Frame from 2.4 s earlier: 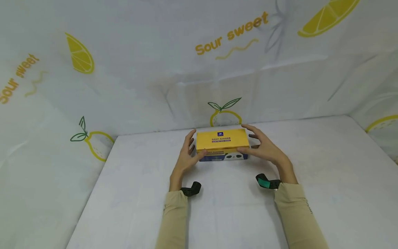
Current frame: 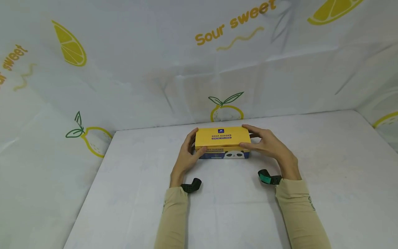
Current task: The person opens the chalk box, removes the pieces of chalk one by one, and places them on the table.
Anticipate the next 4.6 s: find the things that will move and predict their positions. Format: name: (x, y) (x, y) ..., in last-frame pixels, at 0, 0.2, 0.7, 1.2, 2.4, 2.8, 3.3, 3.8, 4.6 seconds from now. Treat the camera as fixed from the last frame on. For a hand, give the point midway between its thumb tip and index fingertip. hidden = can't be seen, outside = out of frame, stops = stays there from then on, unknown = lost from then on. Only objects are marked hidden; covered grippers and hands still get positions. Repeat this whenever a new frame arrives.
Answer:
right hand: (246, 136) (246, 136) (246, 134) (247, 131) (254, 131) (253, 132) (251, 132) (250, 134) (250, 138)

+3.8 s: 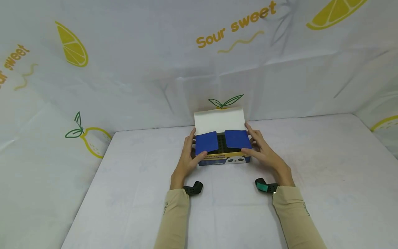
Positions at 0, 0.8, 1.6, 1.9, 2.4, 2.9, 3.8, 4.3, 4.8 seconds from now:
left hand: (206, 139) (206, 140) (206, 139) (214, 135) (218, 136) (205, 134) (202, 148) (207, 145) (206, 145)

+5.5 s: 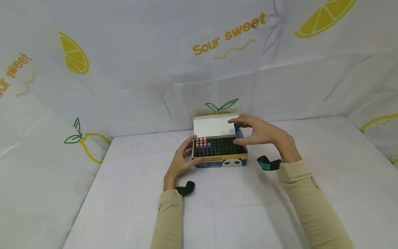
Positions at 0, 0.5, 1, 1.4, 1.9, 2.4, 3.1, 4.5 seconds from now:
right hand: (237, 132) (253, 142) (246, 144) (241, 141) (243, 139) (230, 131) (213, 145) (214, 136)

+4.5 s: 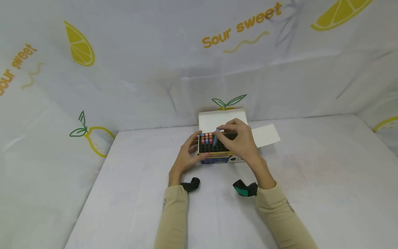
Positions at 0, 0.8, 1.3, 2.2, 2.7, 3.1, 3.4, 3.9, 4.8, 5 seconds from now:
blue chalk stick: (216, 138) (249, 179) (256, 189) (255, 186) stops
right hand: (221, 133) (253, 172) (260, 180) (257, 176) (257, 175) (251, 168) (238, 155) (221, 144) (216, 142) (216, 142)

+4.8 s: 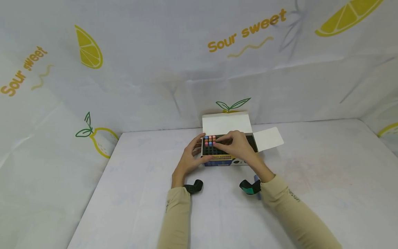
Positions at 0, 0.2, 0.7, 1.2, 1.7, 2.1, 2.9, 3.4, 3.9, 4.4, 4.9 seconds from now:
pink chalk stick: (214, 144) (214, 144) (214, 144) (213, 142) (213, 140) (215, 139) (225, 147) (249, 168) (268, 184) stops
right hand: (220, 144) (220, 145) (219, 145) (218, 143) (217, 139) (220, 135) (232, 145) (254, 163) (272, 177) (271, 174) (269, 176)

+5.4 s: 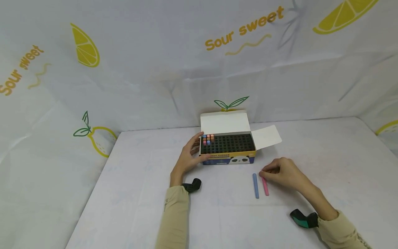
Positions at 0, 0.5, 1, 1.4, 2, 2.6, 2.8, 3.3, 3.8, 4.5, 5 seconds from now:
right hand: (266, 176) (267, 175) (270, 164) (251, 150) (221, 136) (216, 139) (217, 140) (217, 140) (217, 139) (215, 135) (215, 130)

